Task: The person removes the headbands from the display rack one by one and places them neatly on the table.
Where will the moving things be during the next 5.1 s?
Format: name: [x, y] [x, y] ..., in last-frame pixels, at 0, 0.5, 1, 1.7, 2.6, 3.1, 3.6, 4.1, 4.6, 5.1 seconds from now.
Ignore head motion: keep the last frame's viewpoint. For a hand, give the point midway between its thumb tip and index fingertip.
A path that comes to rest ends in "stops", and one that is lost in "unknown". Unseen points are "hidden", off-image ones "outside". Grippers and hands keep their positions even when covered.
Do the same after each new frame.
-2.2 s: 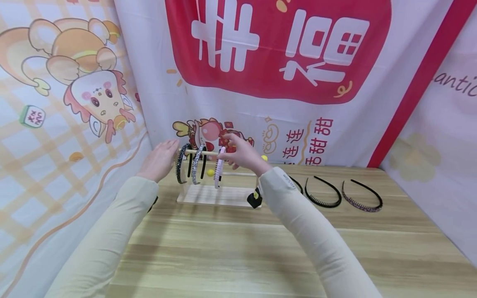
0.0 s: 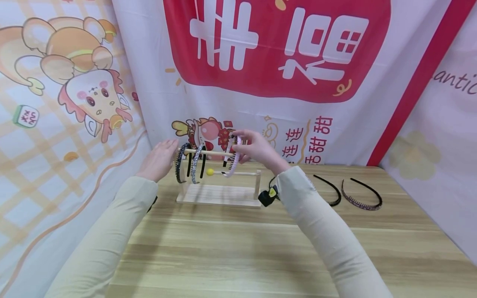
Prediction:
pale pink toothed headband: [236, 157] [252, 152] [266, 151] [287, 160] [298, 188] [302, 205] [306, 213] [298, 229] [293, 241] [293, 244]
right hand: [229, 141] [244, 136] [261, 135] [280, 146] [292, 173] [294, 190] [300, 200] [305, 224] [300, 239] [297, 243]

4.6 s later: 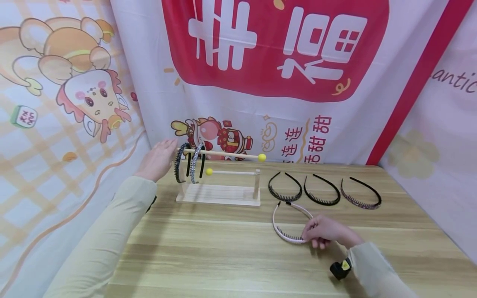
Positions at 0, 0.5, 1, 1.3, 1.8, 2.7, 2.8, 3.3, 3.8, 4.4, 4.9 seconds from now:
right hand: [300, 238] [296, 242] [293, 238] [287, 225] [271, 200] [234, 150] [231, 148] [210, 142] [195, 145] [188, 151] [189, 154]

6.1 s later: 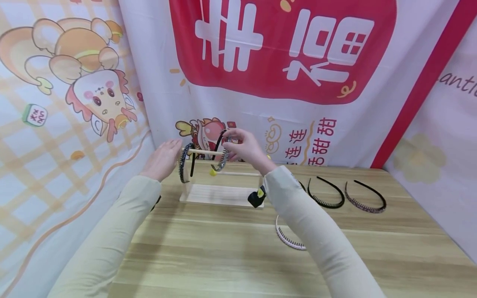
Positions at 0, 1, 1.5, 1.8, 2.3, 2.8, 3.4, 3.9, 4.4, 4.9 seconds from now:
silver patterned headband: [224, 156] [256, 152] [272, 153] [281, 154] [294, 157] [307, 164] [324, 176] [333, 192] [343, 208] [350, 225]
right hand: [219, 140] [253, 136] [268, 137] [277, 139] [291, 142] [305, 147] [321, 157] [333, 171] [340, 189] [346, 206]

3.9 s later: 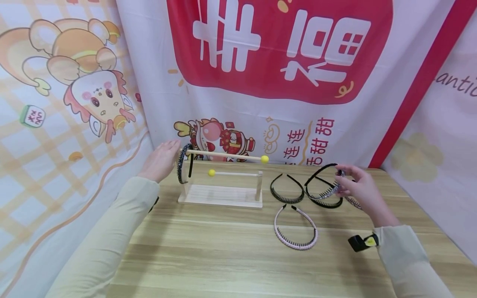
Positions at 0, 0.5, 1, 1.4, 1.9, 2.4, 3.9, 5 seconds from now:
silver patterned headband: [331, 191] [341, 207] [348, 224] [346, 239] [343, 248] stops
right hand: [330, 171] [338, 188] [344, 205] [350, 229] [351, 247] [350, 249] [313, 174] [253, 141]

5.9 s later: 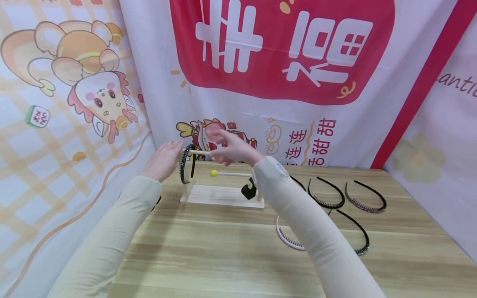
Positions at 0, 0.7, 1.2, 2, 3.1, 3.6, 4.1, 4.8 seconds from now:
dark beaded headband: [183, 164] [183, 164] [183, 164] [203, 164] [229, 156] [246, 152] [261, 151] [280, 150]
right hand: [206, 144] [187, 149] [182, 153] [193, 154] [223, 138] [238, 134] [253, 135] [274, 132]

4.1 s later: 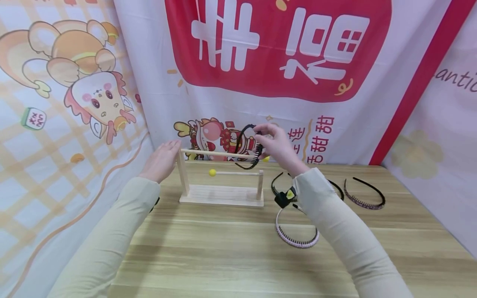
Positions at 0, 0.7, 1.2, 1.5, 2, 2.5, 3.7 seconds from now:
dark beaded headband: [259, 150] [278, 149] [298, 151] [312, 152] [331, 156] [342, 163] [375, 180]
right hand: [250, 133] [271, 130] [291, 133] [306, 135] [324, 139] [337, 145] [379, 168]

